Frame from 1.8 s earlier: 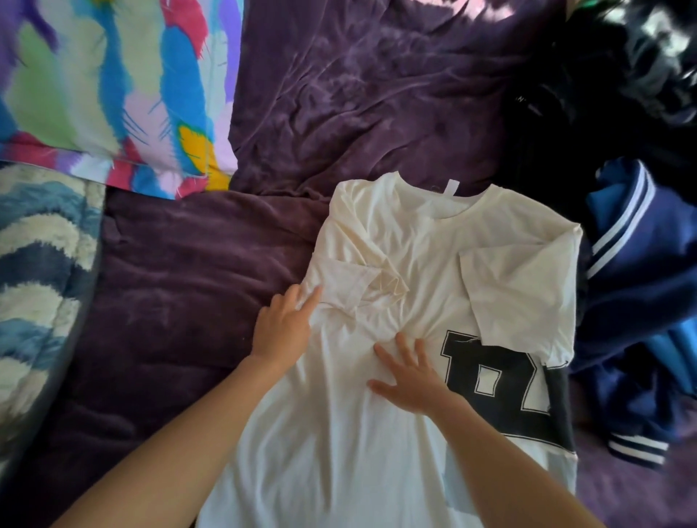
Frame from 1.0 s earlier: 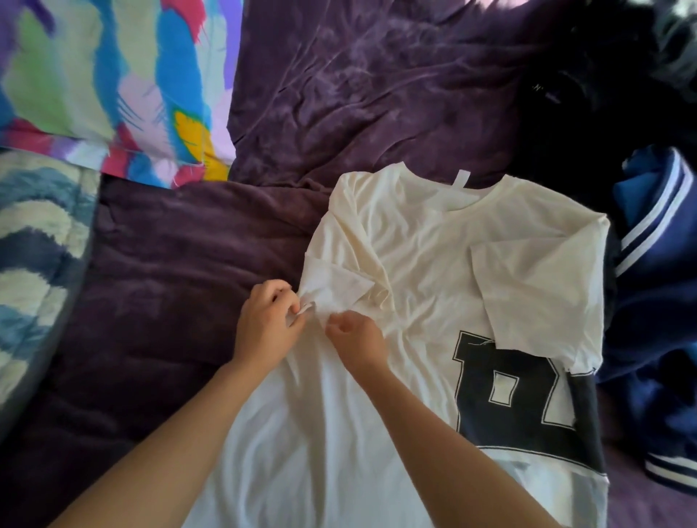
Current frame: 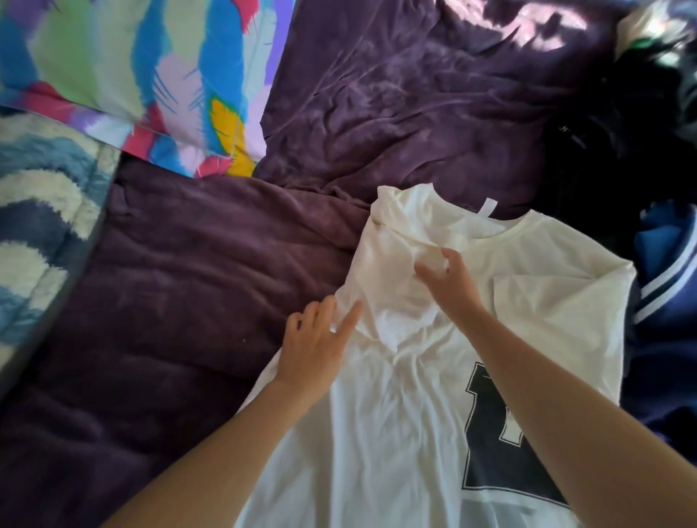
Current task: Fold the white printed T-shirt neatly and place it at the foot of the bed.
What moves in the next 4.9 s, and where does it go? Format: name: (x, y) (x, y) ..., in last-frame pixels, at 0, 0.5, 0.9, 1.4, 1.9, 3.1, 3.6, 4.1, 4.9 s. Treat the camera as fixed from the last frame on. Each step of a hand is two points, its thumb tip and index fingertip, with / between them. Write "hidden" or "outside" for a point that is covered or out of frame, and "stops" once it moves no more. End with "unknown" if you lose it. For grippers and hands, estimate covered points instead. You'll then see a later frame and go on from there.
white printed T-shirt: (425, 376) (427, 371) (438, 352) (458, 331) (457, 332) (442, 443) (417, 430) (433, 512) outside
left hand: (324, 347)/(353, 302) (303, 361)/(313, 307) (387, 264)/(378, 253) (376, 162)/(390, 153) (394, 192)/(400, 183) (343, 281)/(348, 283) (358, 313)/(381, 253) (308, 374)/(313, 371) (300, 367)/(302, 373)
right hand: (414, 262)/(436, 249) (410, 310)/(421, 279) (512, 255)/(518, 232) (581, 245)/(573, 248) (596, 238)/(593, 239) (648, 376)/(650, 356) (548, 379)/(567, 319) (681, 509)/(679, 503) (582, 453)/(577, 449)

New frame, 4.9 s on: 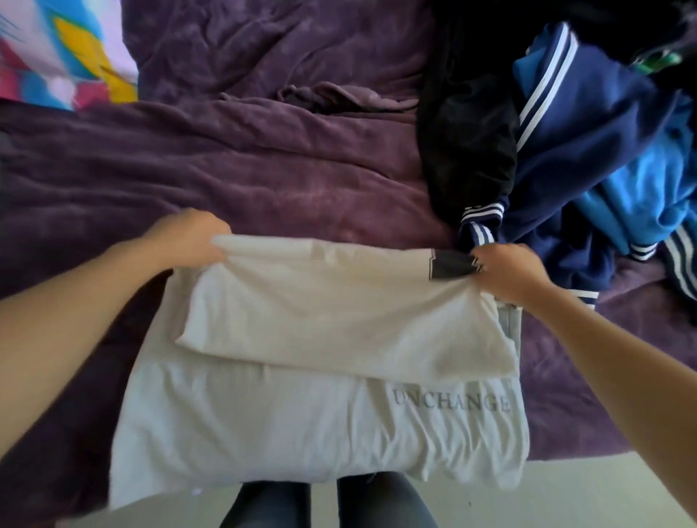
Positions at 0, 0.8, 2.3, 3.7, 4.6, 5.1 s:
white printed T-shirt: (332, 354) (323, 358) (238, 375) outside outside outside
left hand: (221, 254)/(220, 254) (150, 405)/(165, 417) (180, 367)/(159, 329) outside outside outside
right hand: (480, 265)/(478, 264) (476, 420)/(456, 357) (210, 435)/(195, 398) outside outside outside

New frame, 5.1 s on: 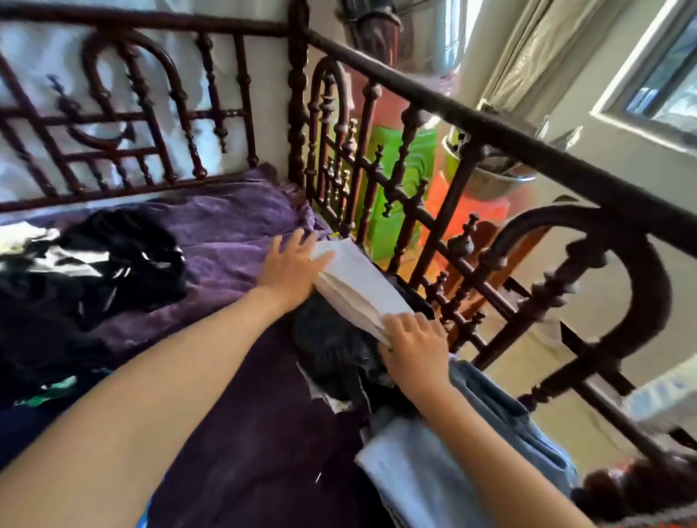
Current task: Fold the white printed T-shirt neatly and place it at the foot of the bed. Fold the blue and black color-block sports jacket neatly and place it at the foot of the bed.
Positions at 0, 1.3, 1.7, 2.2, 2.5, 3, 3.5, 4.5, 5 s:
white printed T-shirt: (357, 288) (330, 322) stops
blue and navy sports jacket: (44, 419) (44, 419) (44, 419) (44, 419) (44, 419) (44, 419) (44, 419) outside outside
right hand: (378, 351)/(384, 318) outside unknown

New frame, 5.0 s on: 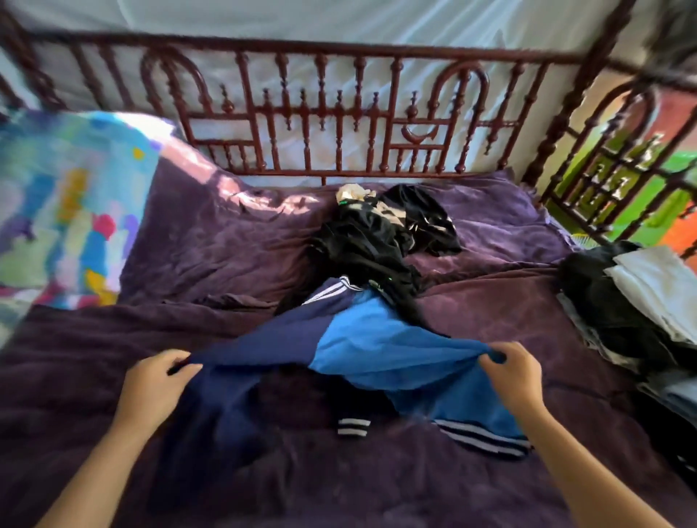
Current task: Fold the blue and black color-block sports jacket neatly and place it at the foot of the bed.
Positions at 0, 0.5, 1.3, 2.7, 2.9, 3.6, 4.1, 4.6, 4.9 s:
blue and navy sports jacket: (343, 354) (273, 334) (291, 413) (273, 327) (273, 327) (270, 316) (309, 342) (318, 345) (316, 346)
left hand: (192, 369)/(187, 361) outside (89, 396)/(88, 396) (189, 395)/(184, 396) (208, 393)/(205, 398) (208, 373)/(202, 370) (190, 373)/(190, 367) (184, 363)/(182, 360) (175, 374)/(172, 370)
right hand: (484, 359)/(482, 353) (419, 151)/(418, 139) (383, 326)/(380, 321) (265, 404)/(284, 381) (291, 399)/(300, 366) (388, 303)/(397, 300) (373, 397)/(376, 362) (341, 437)/(370, 418) (367, 430)/(370, 431)

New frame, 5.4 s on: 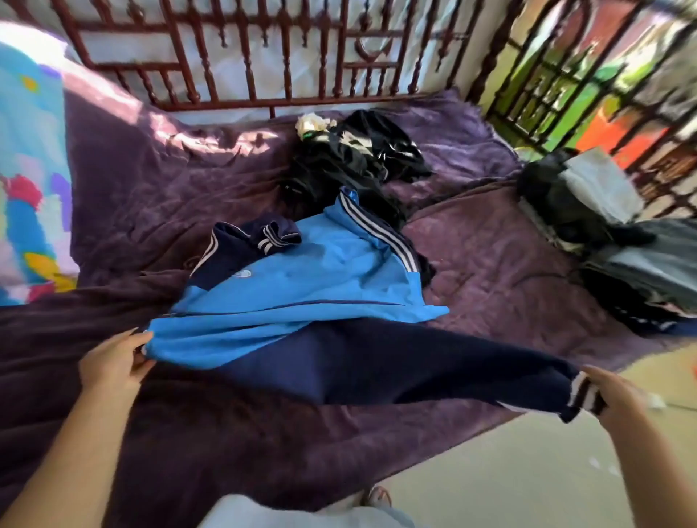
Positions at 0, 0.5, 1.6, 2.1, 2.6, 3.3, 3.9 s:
blue and navy sports jacket: (321, 294) (313, 322) (326, 350) (309, 331) (305, 320) (307, 313) (324, 297)
left hand: (148, 331)/(140, 323) (268, 441)/(249, 437) (258, 488)/(242, 471) (221, 403)/(207, 398) (206, 307)/(189, 303) (228, 286)/(201, 281) (232, 272)/(209, 274)
right hand: (583, 373)/(579, 378) (489, 432)/(489, 438) (486, 412)/(491, 420) (384, 356)/(379, 359) (367, 257)/(363, 260) (343, 213)/(347, 217) (388, 177)/(387, 177)

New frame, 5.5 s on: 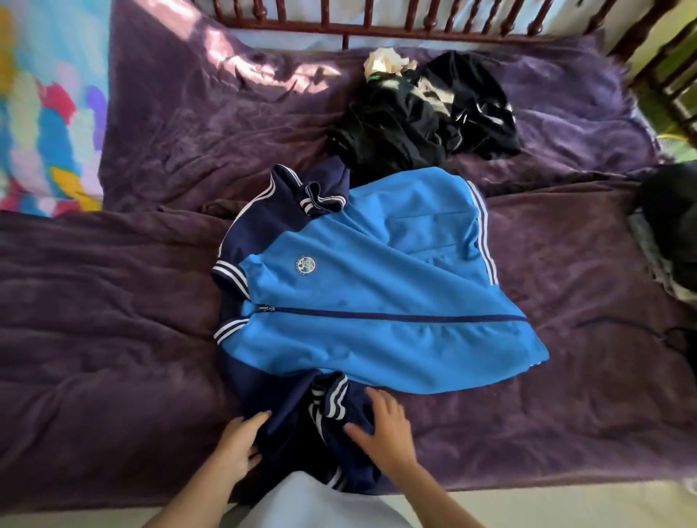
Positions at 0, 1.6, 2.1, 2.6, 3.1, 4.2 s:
blue and navy sports jacket: (365, 299) (342, 367) (360, 369) (349, 440) (348, 329) (347, 310)
left hand: (271, 415)/(266, 415) (334, 519)/(341, 438) (304, 522)/(326, 504) outside (278, 388)/(283, 386) (203, 407)/(207, 419)
right hand: (348, 422)/(373, 385) outside/(562, 470) unknown

